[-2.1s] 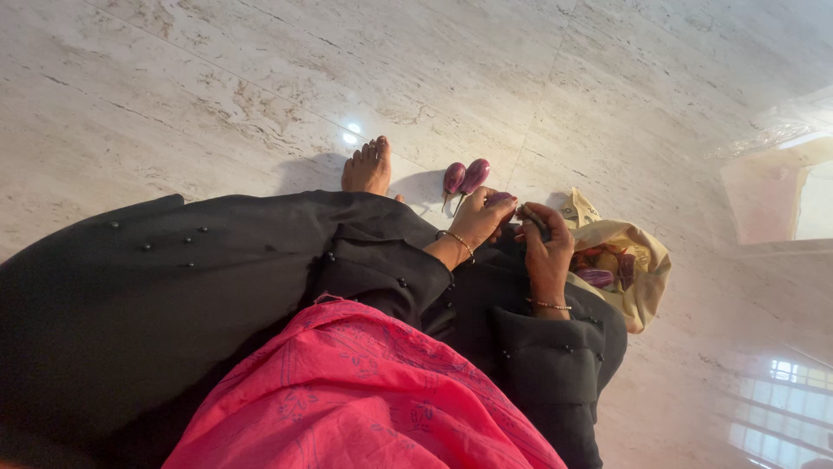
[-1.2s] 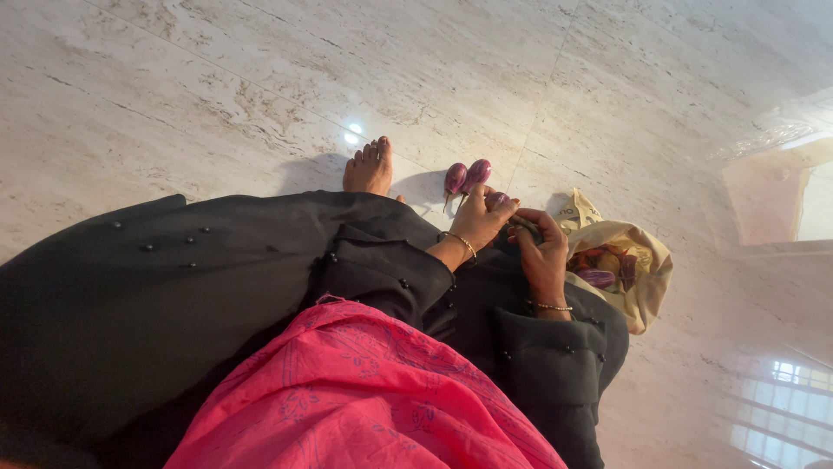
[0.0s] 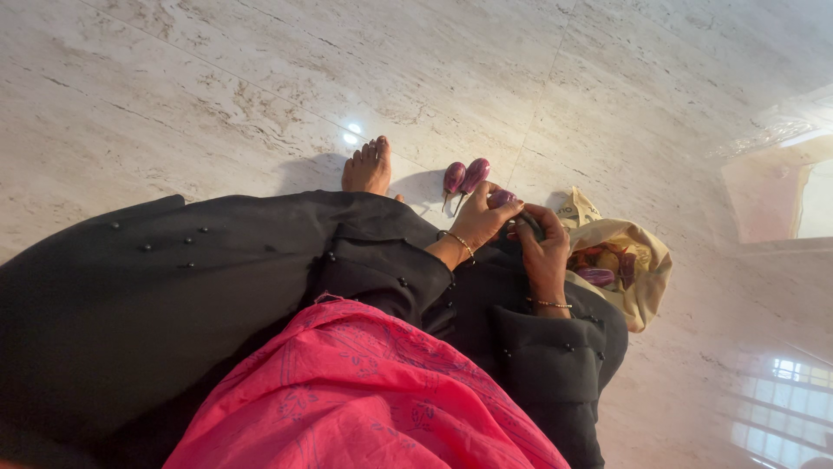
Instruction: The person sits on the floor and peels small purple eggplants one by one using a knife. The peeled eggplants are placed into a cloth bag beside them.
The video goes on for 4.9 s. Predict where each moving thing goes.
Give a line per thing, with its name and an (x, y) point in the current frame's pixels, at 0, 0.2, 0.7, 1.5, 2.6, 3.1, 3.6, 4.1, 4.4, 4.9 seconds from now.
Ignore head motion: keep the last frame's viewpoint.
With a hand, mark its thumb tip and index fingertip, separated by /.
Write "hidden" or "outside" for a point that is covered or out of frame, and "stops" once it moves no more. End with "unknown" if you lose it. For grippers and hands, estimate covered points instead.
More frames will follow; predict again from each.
small purple eggplant: (501, 202) (496, 198) (511, 223) (497, 197) (503, 200) (495, 192) (501, 199) stops
left hand: (522, 201)/(505, 193) (512, 204)/(492, 189) (520, 238)/(517, 211) (511, 189)/(500, 191) (516, 193)/(509, 202) (516, 189)/(496, 187) (507, 184)/(503, 206) (501, 185)/(506, 188) (520, 197)/(511, 200) (515, 198)/(504, 201)

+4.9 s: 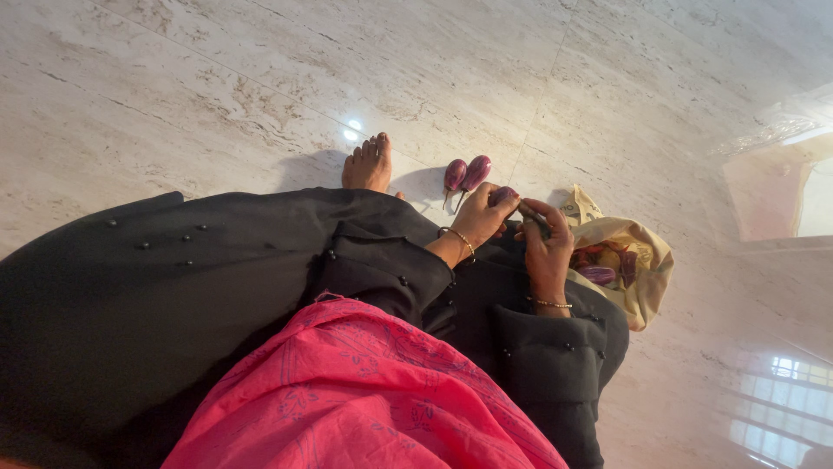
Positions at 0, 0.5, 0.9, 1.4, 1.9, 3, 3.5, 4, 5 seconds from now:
left hand: (516, 196)/(505, 200) (513, 191)/(502, 193) (522, 199)/(503, 205) (516, 192)/(507, 182) (512, 189)/(509, 184) (528, 209)/(506, 192) (525, 208)/(498, 183) (525, 215)/(505, 178) (522, 202)/(497, 176)

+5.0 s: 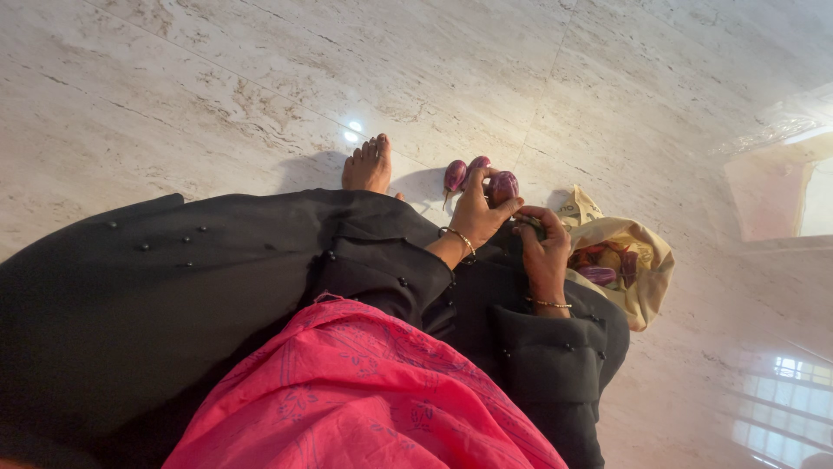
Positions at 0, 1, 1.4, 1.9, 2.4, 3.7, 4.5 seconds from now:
small purple eggplant: (502, 189) (522, 193) (503, 182) (504, 204) (508, 208) (504, 207) (508, 217)
small dark knife: (527, 220) (516, 242) (512, 232) (534, 219) (539, 215) (530, 216) (531, 218)
left hand: (521, 202)/(496, 176) (526, 190)/(531, 171) (512, 178)/(509, 162) (520, 207)/(511, 193) (519, 224)/(510, 191) (519, 204)/(513, 192) (516, 229)/(507, 204)

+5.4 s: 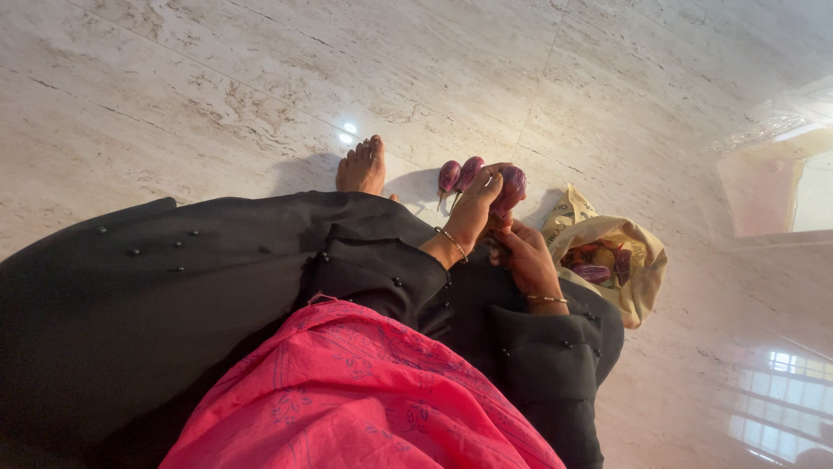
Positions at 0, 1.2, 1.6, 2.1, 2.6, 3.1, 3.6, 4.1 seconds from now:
small purple eggplant: (509, 188) (509, 190) (502, 195) (489, 195) (500, 209) (497, 207) (495, 207) (489, 195)
small dark knife: (498, 242) (506, 243) (502, 247) (515, 228) (529, 216) (526, 220) (522, 220) (513, 229)
left hand: (498, 175)/(513, 168) (498, 176)/(514, 168) (508, 187)/(512, 177) (507, 205)/(481, 188) (512, 225)/(498, 200) (510, 219)/(496, 197) (509, 213)/(493, 200) (506, 196)/(492, 184)
right hand: (503, 227)/(489, 223) (511, 224)/(499, 223) (503, 229)/(493, 225) (508, 225)/(508, 211) (520, 218)/(526, 199) (516, 223)/(518, 205) (515, 223)/(515, 212) (510, 228)/(507, 216)

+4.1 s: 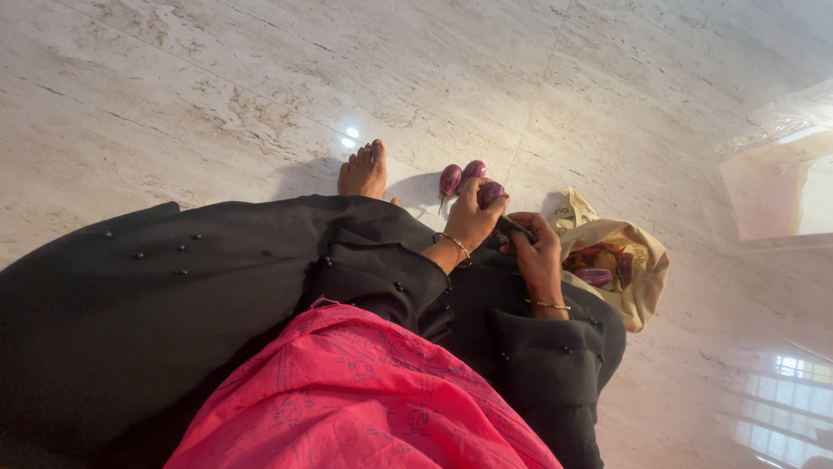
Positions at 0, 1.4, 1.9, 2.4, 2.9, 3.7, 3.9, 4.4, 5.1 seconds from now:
small purple eggplant: (491, 195) (501, 230) (492, 226) (486, 228) (491, 221) (494, 199) (495, 200) (503, 215) (500, 220)
small dark knife: (515, 229) (500, 278) (497, 275) (493, 276) (502, 263) (520, 221) (514, 225) (531, 220) (531, 223)
left hand: (507, 196)/(494, 185) (514, 234)/(514, 210) (501, 221)/(505, 213) (476, 210)/(496, 228) (491, 203)/(497, 212) (501, 186)/(498, 188) (496, 174)/(495, 184) (503, 194)/(500, 205) (503, 201)/(508, 208)
right hand: (512, 228)/(509, 217) (505, 260)/(492, 264) (502, 258)/(488, 262) (499, 264)/(487, 260) (507, 251)/(496, 246) (523, 224)/(513, 213) (523, 225)/(510, 221) (532, 221)/(527, 206) (524, 223)/(523, 209)

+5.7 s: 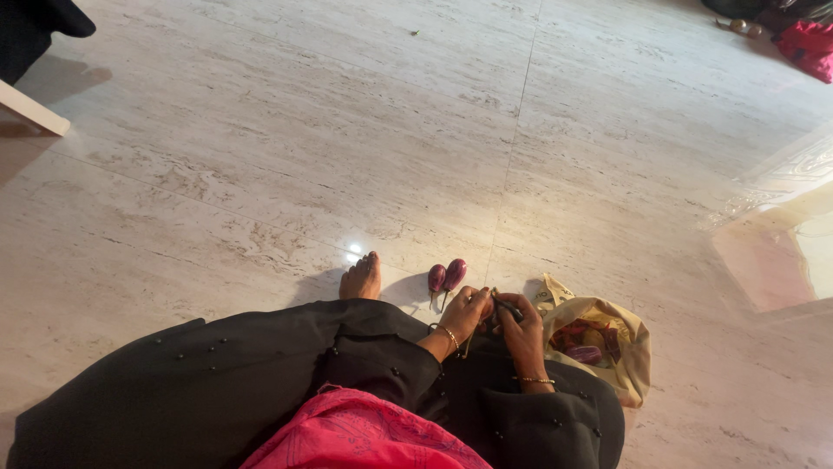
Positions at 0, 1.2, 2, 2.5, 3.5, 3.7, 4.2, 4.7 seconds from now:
small purple eggplant: (484, 304) (478, 300) (481, 301) (479, 294) (471, 289) (480, 301) (469, 289) (480, 302)
left hand: (487, 288)/(484, 301) (492, 297)/(482, 295) (494, 298)/(485, 294) (490, 294)/(477, 288) (486, 298)/(467, 271) (495, 316)/(481, 288) (485, 293)/(470, 274) (497, 312)/(476, 294)

